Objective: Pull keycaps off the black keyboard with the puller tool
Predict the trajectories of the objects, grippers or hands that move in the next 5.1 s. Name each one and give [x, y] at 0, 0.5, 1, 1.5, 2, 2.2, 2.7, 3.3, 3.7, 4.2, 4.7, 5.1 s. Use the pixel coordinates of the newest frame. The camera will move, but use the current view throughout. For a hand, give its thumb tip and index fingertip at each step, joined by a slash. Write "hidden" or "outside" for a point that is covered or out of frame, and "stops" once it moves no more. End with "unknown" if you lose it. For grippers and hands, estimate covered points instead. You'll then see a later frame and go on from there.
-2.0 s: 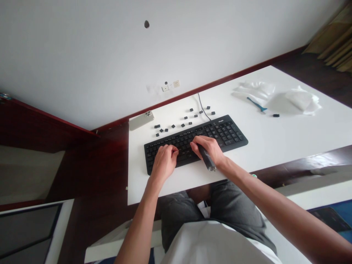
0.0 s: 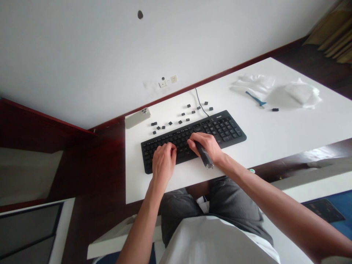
black keycap puller tool: [204, 155] [204, 155] [204, 154] [204, 154] [204, 155] [205, 155] [204, 155] [206, 153] [200, 147] [189, 137] [189, 140] [188, 142]
left hand: [174, 149]/[176, 152] [176, 152]/[178, 152] [177, 154]/[179, 155] [177, 152]/[179, 154] [175, 160]/[181, 153] [176, 160]/[180, 152] [176, 161]/[181, 152] [178, 158]/[180, 153] [181, 155]/[183, 146] [181, 155]/[183, 147] [180, 155]/[182, 147] [179, 155]/[184, 149]
right hand: [190, 141]/[195, 147] [189, 141]/[195, 147] [190, 141]/[196, 147] [190, 141]/[195, 146] [190, 141]/[195, 147] [189, 141]/[194, 147] [188, 142]/[194, 148] [189, 141]/[194, 146] [185, 138]/[186, 138] [177, 132]/[187, 137] [176, 139]/[189, 140] [175, 142]/[188, 141]

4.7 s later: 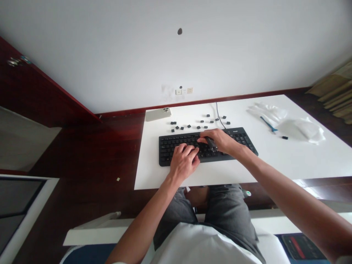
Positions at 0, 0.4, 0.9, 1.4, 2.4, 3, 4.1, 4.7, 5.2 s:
black keycap puller tool: [211, 143] [210, 144] [210, 146] [204, 145] [216, 142] [208, 148] [210, 145] [211, 146] [209, 141]

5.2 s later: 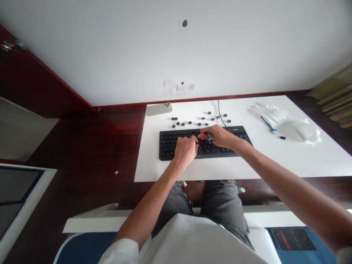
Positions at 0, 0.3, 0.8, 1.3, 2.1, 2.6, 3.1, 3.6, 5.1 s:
black keycap puller tool: [210, 138] [210, 139] [209, 143] [210, 147] [212, 155] [209, 161] [208, 162] [208, 162] [213, 159]
left hand: [196, 145]/[196, 142] [197, 144]/[197, 144] [198, 145]/[197, 141] [198, 145]/[196, 143] [199, 145]/[202, 142] [198, 145]/[203, 142] [198, 146]/[204, 142] [199, 145]/[204, 141] [200, 144]/[202, 140]
right hand: [203, 137]/[209, 140] [201, 137]/[207, 141] [201, 137]/[207, 141] [200, 139]/[205, 143] [202, 146]/[201, 146] [201, 148]/[202, 153] [200, 147]/[202, 153] [201, 147]/[203, 153] [207, 144]/[205, 147]

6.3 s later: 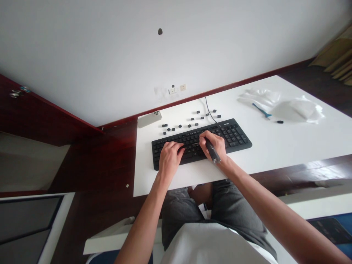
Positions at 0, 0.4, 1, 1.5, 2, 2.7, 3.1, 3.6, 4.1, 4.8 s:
left hand: [183, 149]/[185, 145] [182, 150]/[184, 150] [184, 150]/[186, 150] [181, 150]/[184, 149] [183, 149]/[186, 149] [187, 159]/[186, 147] [182, 153]/[186, 149] [181, 150]/[184, 148] stops

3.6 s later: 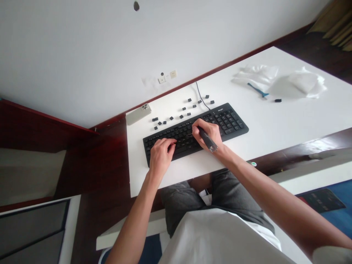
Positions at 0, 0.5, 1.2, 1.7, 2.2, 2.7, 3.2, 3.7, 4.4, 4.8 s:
black keycap puller tool: [207, 139] [208, 139] [207, 139] [207, 139] [208, 139] [208, 140] [208, 139] [202, 139] [198, 131] [194, 134]
left hand: [173, 144]/[177, 142] [173, 144]/[176, 141] [174, 144]/[177, 143] [175, 143]/[179, 144] [178, 148]/[181, 142] [180, 152]/[181, 142] [180, 152]/[180, 144] [192, 152]/[194, 145] [194, 156]/[194, 143] [194, 156]/[193, 144]
right hand: [195, 128]/[196, 133] [195, 128]/[196, 132] [195, 128]/[196, 133] [195, 128]/[196, 133] [194, 128]/[196, 133] [194, 128]/[195, 133] [194, 128]/[194, 133] [189, 128]/[193, 132] [185, 131]/[194, 132] [183, 132]/[195, 133]

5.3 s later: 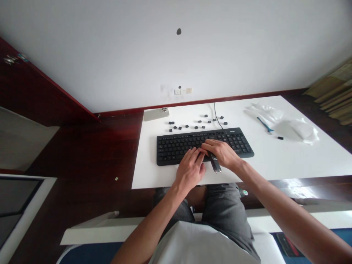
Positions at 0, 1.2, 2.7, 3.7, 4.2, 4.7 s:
black keycap puller tool: [215, 162] [216, 165] [207, 170] [195, 154] [193, 157] [194, 161]
left hand: [202, 163]/[206, 152] [201, 149]/[205, 146] [196, 161]/[195, 161] [183, 155]/[185, 155] stops
right hand: [202, 150]/[207, 155] [206, 152]/[203, 152] [200, 164]/[196, 162] [203, 151]/[191, 150] [202, 151]/[190, 150] [204, 158]/[189, 151]

